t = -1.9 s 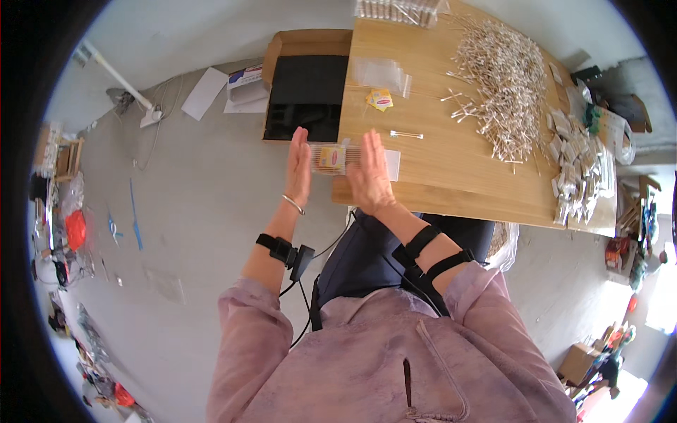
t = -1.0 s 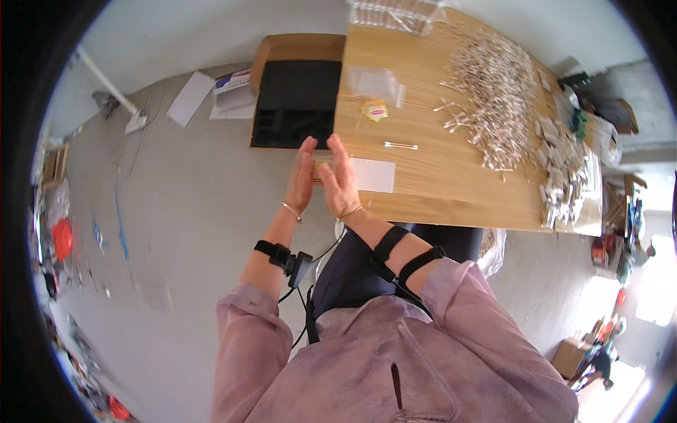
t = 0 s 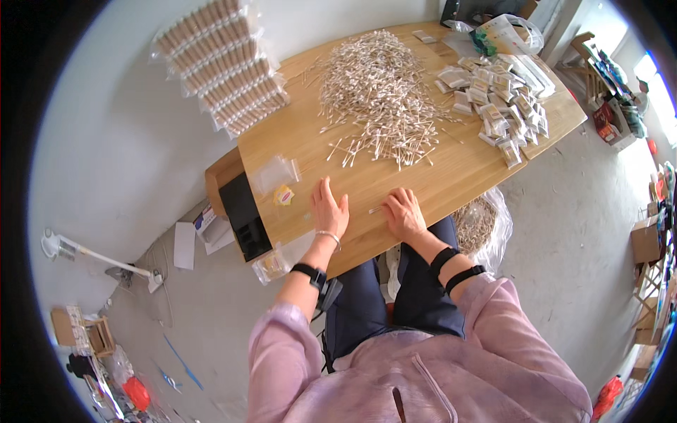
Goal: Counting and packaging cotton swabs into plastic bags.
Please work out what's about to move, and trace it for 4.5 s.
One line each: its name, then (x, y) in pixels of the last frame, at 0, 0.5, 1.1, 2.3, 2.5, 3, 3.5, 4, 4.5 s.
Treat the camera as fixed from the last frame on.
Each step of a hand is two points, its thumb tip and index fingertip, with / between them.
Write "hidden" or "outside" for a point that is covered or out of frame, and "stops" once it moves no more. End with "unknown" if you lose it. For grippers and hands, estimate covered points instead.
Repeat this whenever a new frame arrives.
small bunch of cotton swabs: (379, 208) (375, 208) (364, 206) (364, 211) (357, 214) (351, 213) (353, 200) (362, 221) (364, 227)
left hand: (345, 197)/(326, 176) (352, 158)/(348, 154) (353, 218)/(350, 214) (358, 221)/(352, 207) (358, 223)/(352, 207) (358, 225)/(347, 204) (365, 212)/(345, 184) (364, 234)/(357, 212) (365, 233)/(358, 216)
right hand: (385, 209)/(386, 202) (381, 209)/(383, 203) (383, 202)/(384, 196) (376, 212)/(377, 200) (363, 215)/(358, 208) (388, 204)/(386, 188) (387, 204)/(389, 190) (381, 171)/(397, 161) (381, 193)/(379, 189)

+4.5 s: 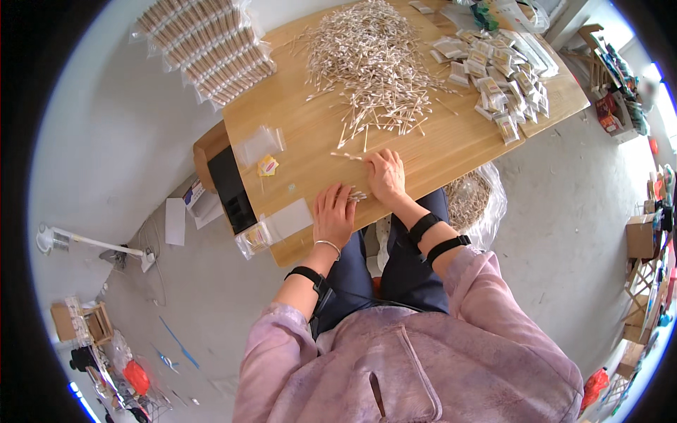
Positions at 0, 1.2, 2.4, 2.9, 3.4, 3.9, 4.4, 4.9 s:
small bunch of cotton swabs: (353, 197) (356, 191) (327, 197) (329, 201) (336, 203) stops
pinch of wooden cotton swabs: hidden hidden hidden hidden (329, 183) (335, 195) (349, 197) (349, 197)
left hand: (353, 204)/(347, 186) (351, 196)/(334, 174) (313, 190)/(304, 175) (315, 190)/(305, 175) (329, 187)/(316, 178) (334, 184)/(333, 180) (332, 188)/(341, 190) (341, 193)/(343, 187)
right hand: (372, 162)/(370, 158) (378, 178)/(378, 160) (344, 180)/(345, 159) (336, 180)/(336, 177) (340, 186)/(339, 179) (343, 197)/(344, 191) (350, 203)/(346, 200) (351, 204)/(353, 200)

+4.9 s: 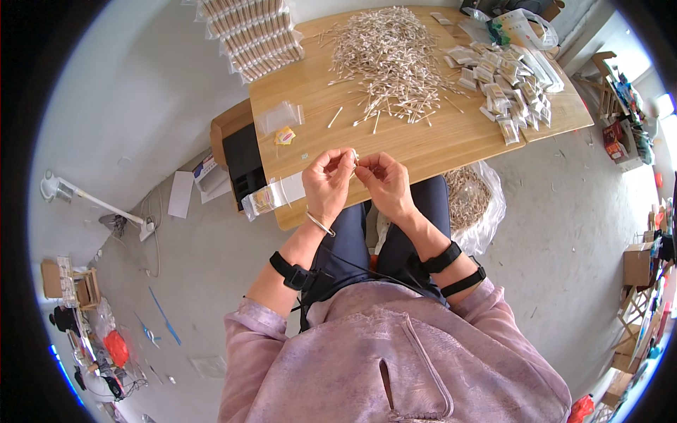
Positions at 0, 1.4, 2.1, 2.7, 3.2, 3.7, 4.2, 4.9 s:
pinch of wooden cotton swabs: (357, 162) (357, 163) (358, 166) (360, 167) (371, 165) (354, 203) (342, 159) hidden
left hand: (350, 154)/(352, 151) (351, 159)/(350, 159) (351, 158)/(353, 159) (352, 160)/(353, 165) (367, 197)/(364, 192) (353, 194)/(353, 194) (348, 187)/(327, 156) (337, 121)/(334, 116)
right hand: (358, 168)/(359, 167) (360, 173)/(363, 169) (359, 174)/(358, 173) (361, 175)/(360, 172) (371, 169)/(369, 167) (360, 207)/(358, 203) (351, 154)/(351, 152) (340, 178)/(338, 163)

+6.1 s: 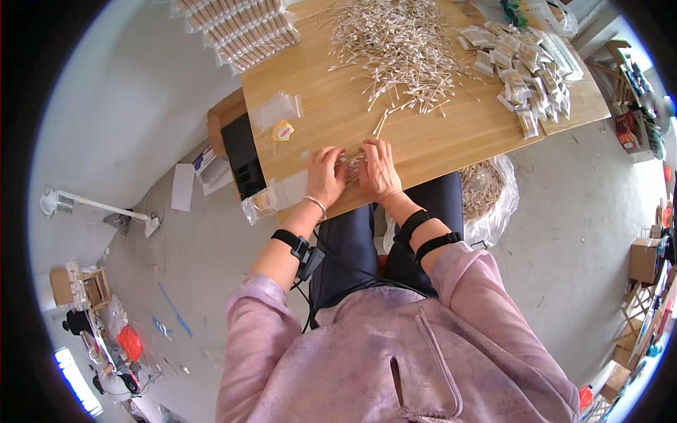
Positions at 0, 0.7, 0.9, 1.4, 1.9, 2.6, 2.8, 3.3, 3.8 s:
small bunch of cotton swabs: (352, 166) (346, 169) (349, 166) (341, 150) (351, 165) (325, 177) (324, 172) stops
left hand: (347, 167)/(343, 152) (355, 175)/(342, 152) (357, 176)/(346, 152) (354, 162)/(326, 133) (357, 175)/(338, 147) (310, 170)/(303, 153) (313, 168)/(306, 151) (306, 167)/(298, 151) (298, 162)/(296, 146)
right hand: (361, 164)/(360, 147) (353, 152)/(352, 133) (360, 148)/(360, 130) (370, 151)/(368, 138) (370, 153)/(369, 139) (331, 201)/(329, 164) (329, 188)/(330, 151) (338, 165)/(341, 137) (343, 148)/(343, 130)

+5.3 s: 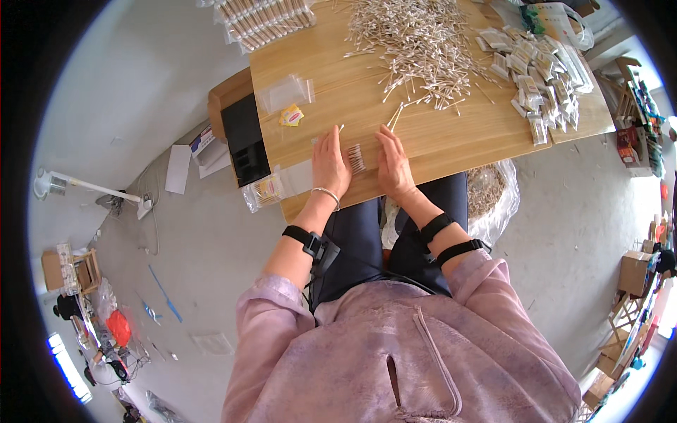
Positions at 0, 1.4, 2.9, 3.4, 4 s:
small bunch of cotton swabs: (352, 160) (335, 164) (340, 161) (332, 163) (330, 157)
left hand: (341, 150)/(334, 126) (320, 154)/(310, 141) (296, 158)/(298, 141) (300, 163)/(302, 141) (307, 160)/(306, 140)
right hand: (376, 151)/(373, 134) (337, 182)/(345, 140) (359, 143)/(364, 120) (335, 195)/(334, 159) (335, 189)/(336, 152)

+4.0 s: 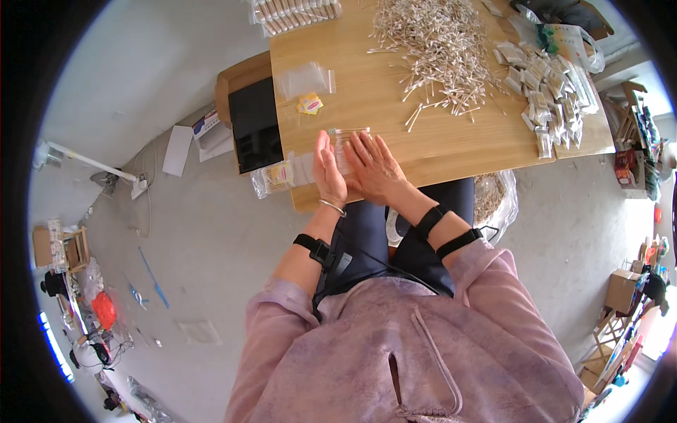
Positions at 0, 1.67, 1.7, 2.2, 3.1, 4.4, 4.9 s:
left hand: (322, 149)/(320, 130) (315, 150)/(316, 133) (314, 150)/(315, 133) (315, 147)/(317, 130) (373, 172)/(352, 136) (320, 143)/(320, 127) (320, 141)/(319, 126)
right hand: (344, 182)/(348, 144) (352, 135)/(345, 128) (353, 135)/(346, 128) (342, 176)/(355, 138) (374, 147)/(378, 124) (364, 132)/(363, 117) (364, 130)/(362, 116)

